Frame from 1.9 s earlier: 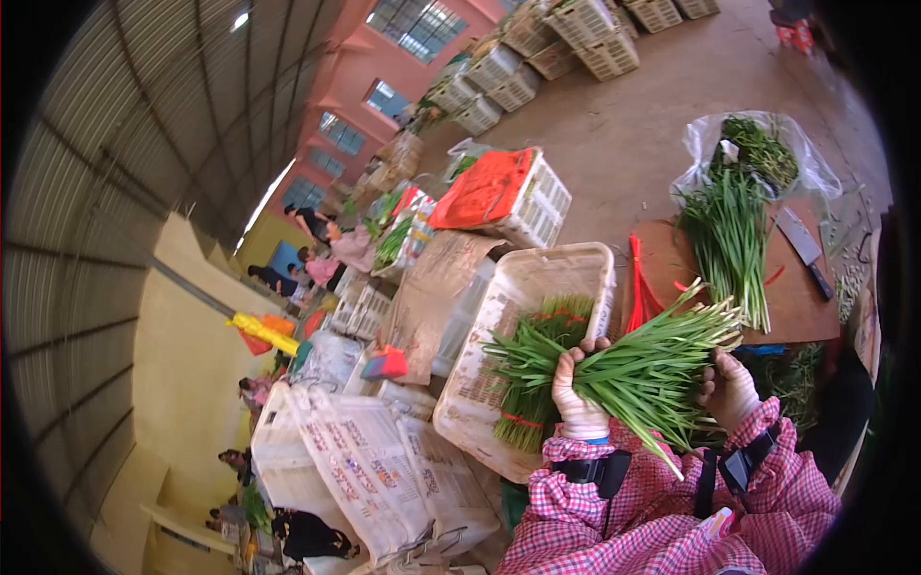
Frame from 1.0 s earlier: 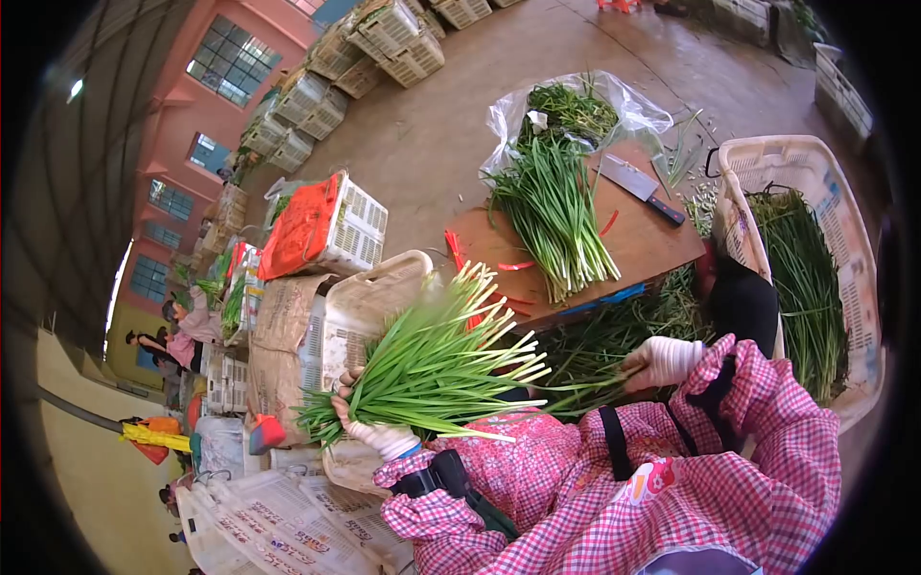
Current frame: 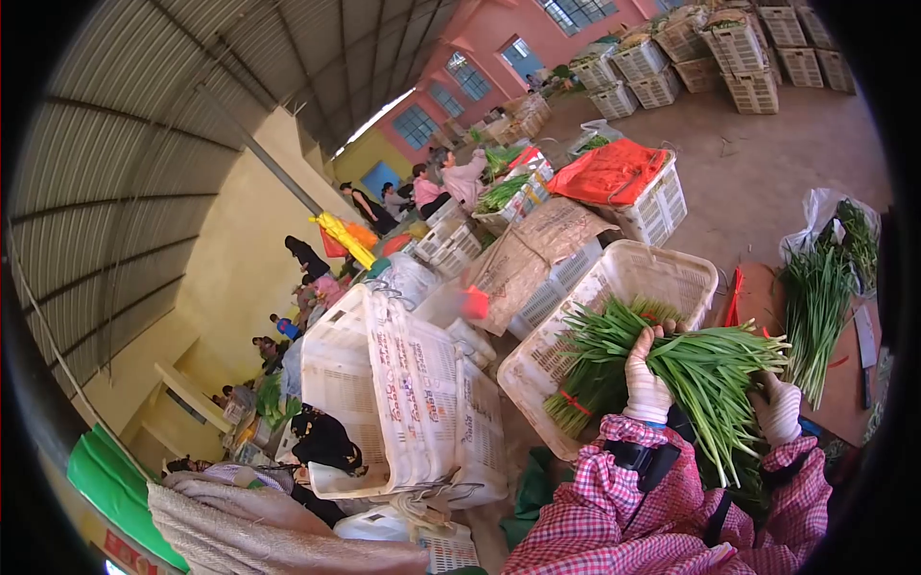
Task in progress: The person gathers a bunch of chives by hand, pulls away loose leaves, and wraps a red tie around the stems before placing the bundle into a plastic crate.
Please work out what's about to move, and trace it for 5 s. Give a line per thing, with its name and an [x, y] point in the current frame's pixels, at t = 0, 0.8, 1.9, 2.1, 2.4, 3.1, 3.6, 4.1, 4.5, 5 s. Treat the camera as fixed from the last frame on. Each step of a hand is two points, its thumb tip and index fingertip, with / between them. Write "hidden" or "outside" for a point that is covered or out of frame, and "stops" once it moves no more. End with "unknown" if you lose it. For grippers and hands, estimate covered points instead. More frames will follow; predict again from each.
bunch of green chives: [691, 367] [694, 367] [724, 379] [712, 374] [693, 362] [710, 382] [703, 376] [727, 387] [721, 388] [709, 378]
left hand: [643, 331]/[655, 334] [642, 327]/[656, 329] [668, 326]/[685, 333] [653, 319]/[669, 326] [634, 320]/[651, 324] [654, 329]/[670, 336] [647, 326]/[663, 330] [678, 334]/[697, 342] [672, 336]/[689, 339] [663, 322]/[672, 334]
right hand: [754, 395]/[759, 376] [782, 440]/[786, 430] [786, 415]/[787, 406] [799, 407]/[792, 408] [792, 500]/[799, 493] [769, 433]/[780, 423] [790, 462]/[797, 452] [786, 413]/[791, 400] [796, 430]/[793, 430] [799, 507]/[801, 500]

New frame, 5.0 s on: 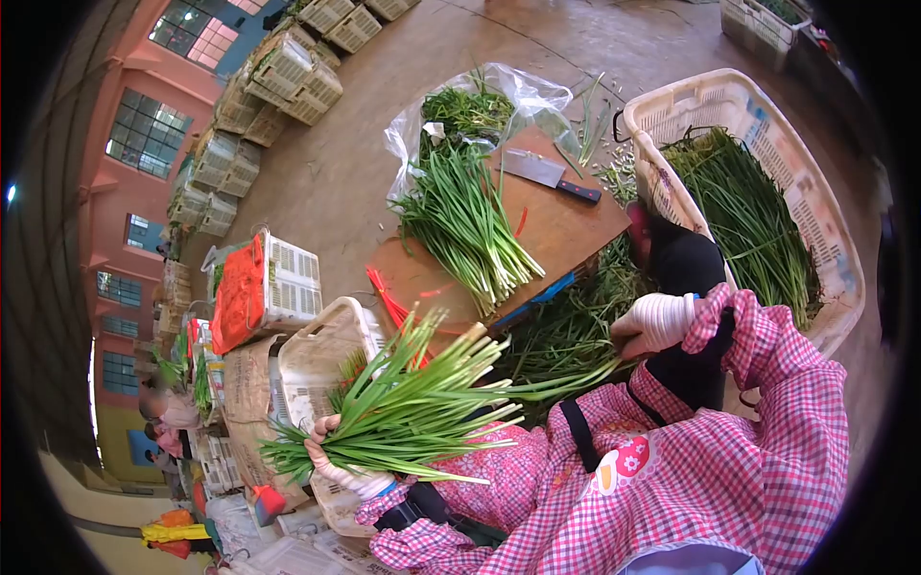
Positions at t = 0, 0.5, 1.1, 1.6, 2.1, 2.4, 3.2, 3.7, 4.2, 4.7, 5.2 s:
bunch of green chives: [397, 417] [395, 425] [384, 427] [394, 433] [393, 431] [399, 437] [384, 451] [395, 453] [394, 437] [399, 443] [390, 445]
left hand: [308, 438]/[324, 437] [303, 449]/[322, 439] [299, 449]/[316, 445] [305, 453]/[321, 450] [304, 453]/[317, 457] [298, 462]/[313, 464] [286, 477]/[301, 479] [299, 472]/[313, 472] [306, 455]/[322, 458] [311, 458]/[327, 458] [294, 459]/[308, 456]
right hand: [627, 356]/[622, 347] [527, 367]/[509, 333] [597, 338]/[593, 322] [507, 382]/[503, 364] [615, 378]/[608, 371] [542, 350]/[524, 318] [593, 308]/[569, 295] [482, 378]/[469, 373] [545, 355]/[524, 347] [480, 371]/[467, 380] [574, 324]/[573, 334]

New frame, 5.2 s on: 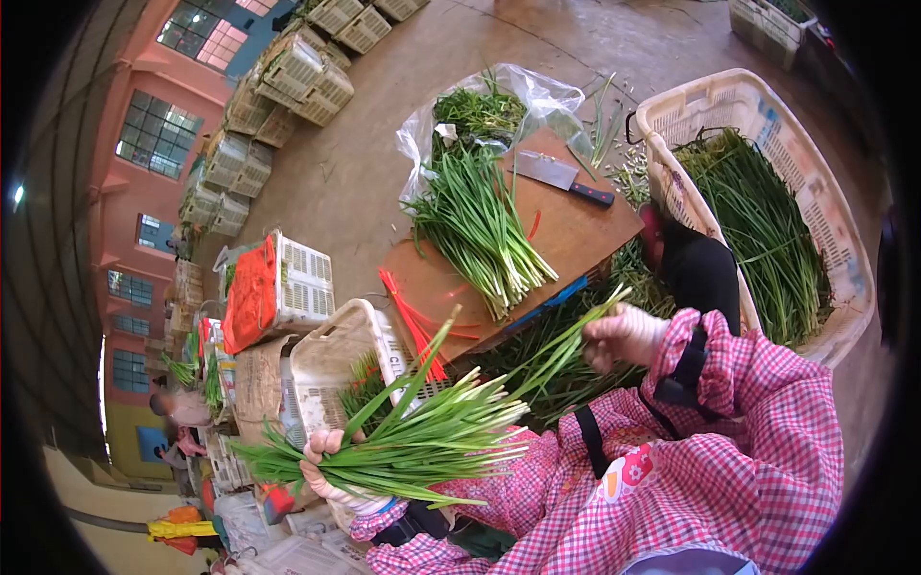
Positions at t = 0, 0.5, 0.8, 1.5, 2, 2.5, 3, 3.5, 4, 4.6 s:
bunch of green chives: [400, 448] [390, 450] [400, 451] [411, 440] [402, 450] [414, 469] [456, 434] [451, 447] [446, 461] [397, 505]
left hand: [304, 461]/[318, 458] [294, 469]/[311, 464] [306, 475]/[319, 472] [312, 451]/[330, 453] [296, 468]/[311, 472] [291, 498]/[311, 501] [302, 517]/[315, 512] unknown
right hand: [586, 329]/[585, 338] [622, 409]/[618, 391] [506, 362]/[481, 326] [547, 337]/[536, 347] [663, 335]/[653, 328] [535, 379]/[514, 346] [515, 383]/[498, 378] unknown

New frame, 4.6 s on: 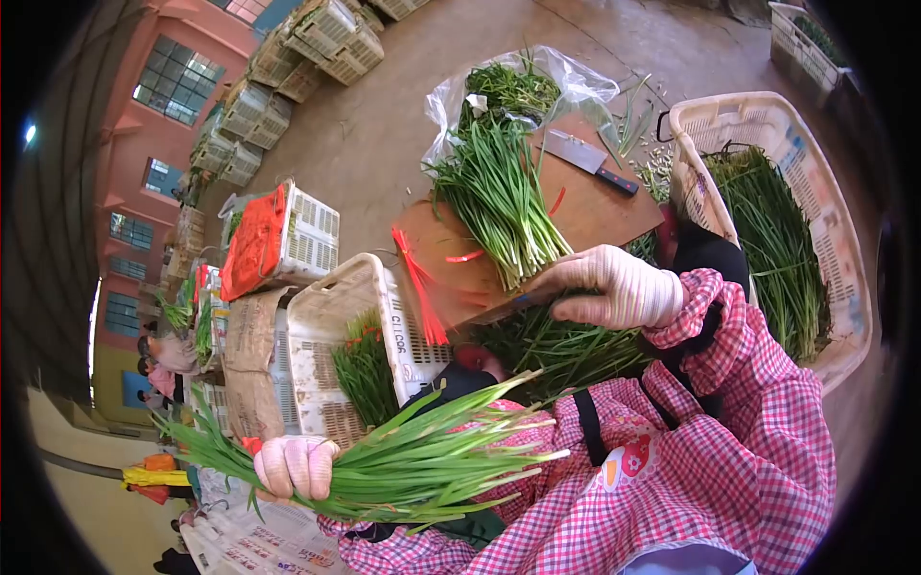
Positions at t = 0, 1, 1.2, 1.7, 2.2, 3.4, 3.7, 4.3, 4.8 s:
bunch of green chives: [396, 464] [385, 443] [393, 445] [415, 448] [423, 423] [397, 404] [406, 388] [428, 400] [414, 425]
left hand: [265, 491]/[282, 493] [259, 456]/[274, 455] [265, 455]/[279, 453] [285, 460]/[298, 458] [294, 437]/[313, 441] [301, 388]/[317, 387] [318, 371]/[333, 367] [318, 410]/[333, 398] [308, 430]/[317, 412]
right hand: [557, 312]/[539, 292] [594, 355]/[570, 319] [538, 384]/[513, 361] [511, 384]/[490, 395] [534, 364]/[511, 365] [572, 289]/[565, 291] [552, 368]/[545, 351] [567, 320]/[555, 315] [563, 385]/[546, 373]

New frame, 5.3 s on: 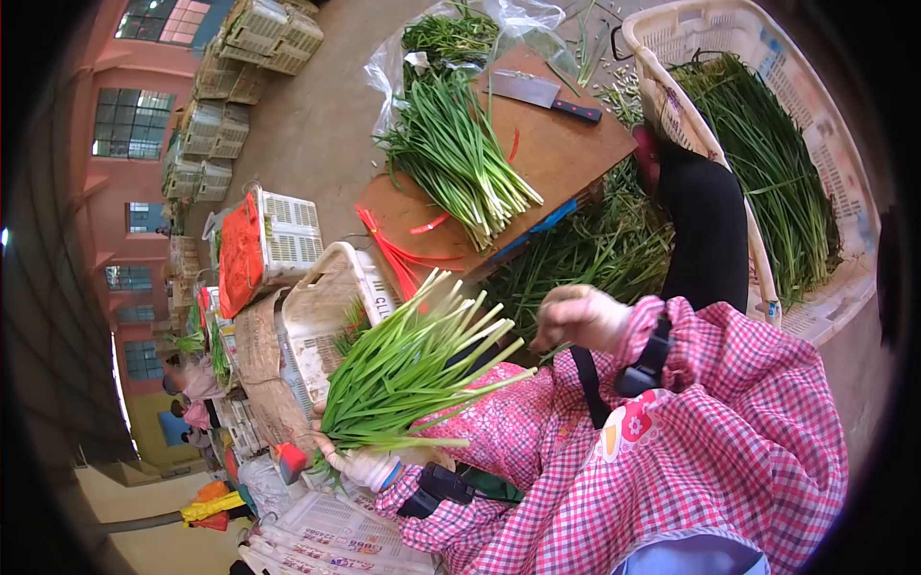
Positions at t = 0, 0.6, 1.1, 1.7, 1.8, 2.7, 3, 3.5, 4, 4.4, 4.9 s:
bunch of green chives: [400, 378] [394, 367] [395, 371] [386, 385] [382, 389] [383, 423] [391, 423] [389, 420] [378, 395] [374, 400] [378, 404]
left hand: [318, 429]/[317, 412] [304, 428]/[303, 409] [296, 413]/[300, 413] [271, 423]/[282, 424] [269, 422]/[283, 425] [277, 449]/[294, 448] [280, 451]/[298, 449] [288, 441]/[305, 441] [284, 417]/[306, 419] [286, 431]/[304, 429] [323, 439]/[343, 434]
right hand: [552, 309]/[539, 317] [518, 345]/[499, 338] [510, 385]/[500, 386] [652, 320]/[634, 301] [620, 327]/[594, 302] [544, 422]/[504, 417] [550, 395]/[530, 378] [502, 402]/[487, 380] [561, 442]/[550, 442] [525, 389]/[511, 383] [433, 391]/[435, 391]

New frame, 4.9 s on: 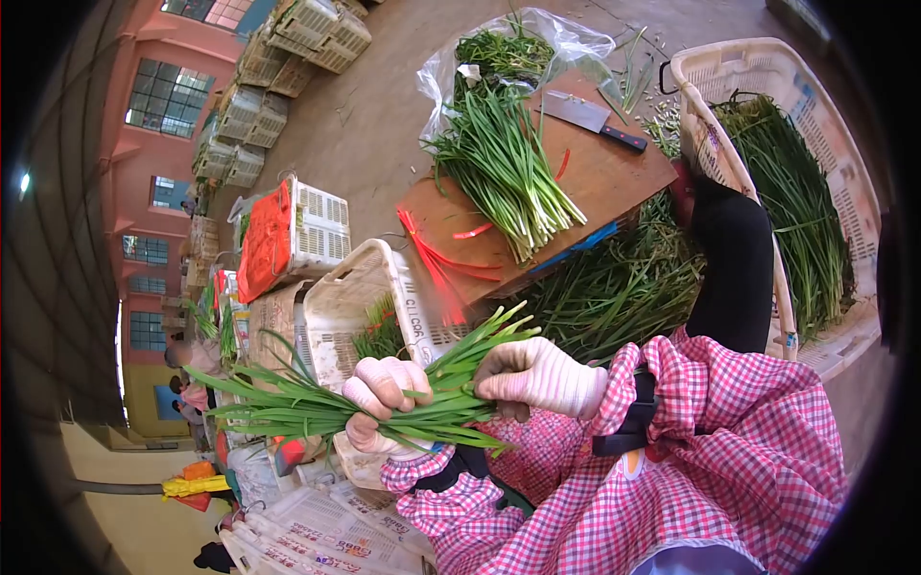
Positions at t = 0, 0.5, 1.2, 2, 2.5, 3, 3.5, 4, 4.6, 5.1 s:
bunch of green chives: [424, 394] [438, 385] [431, 382] [420, 400] [430, 393] [427, 391] [403, 409] [415, 410] [420, 405] [427, 415]
left hand: [365, 423]/[385, 421] [345, 388]/[364, 397] [321, 397]/[334, 398] [308, 425]/[327, 423] [308, 425]/[328, 421] [307, 417]/[325, 415] [294, 445]/[306, 444] [309, 437]/[327, 437] [308, 432]/[324, 429] [306, 436]/[324, 439]
right hand: [480, 387]/[479, 388] [568, 376]/[552, 385] [655, 438]/[643, 438] [561, 397]/[543, 394] [538, 451]/[541, 431] [560, 452]/[554, 443] [645, 369]/[644, 354] [519, 424]/[516, 406] [645, 403]/[642, 391] [547, 373]/[539, 358]

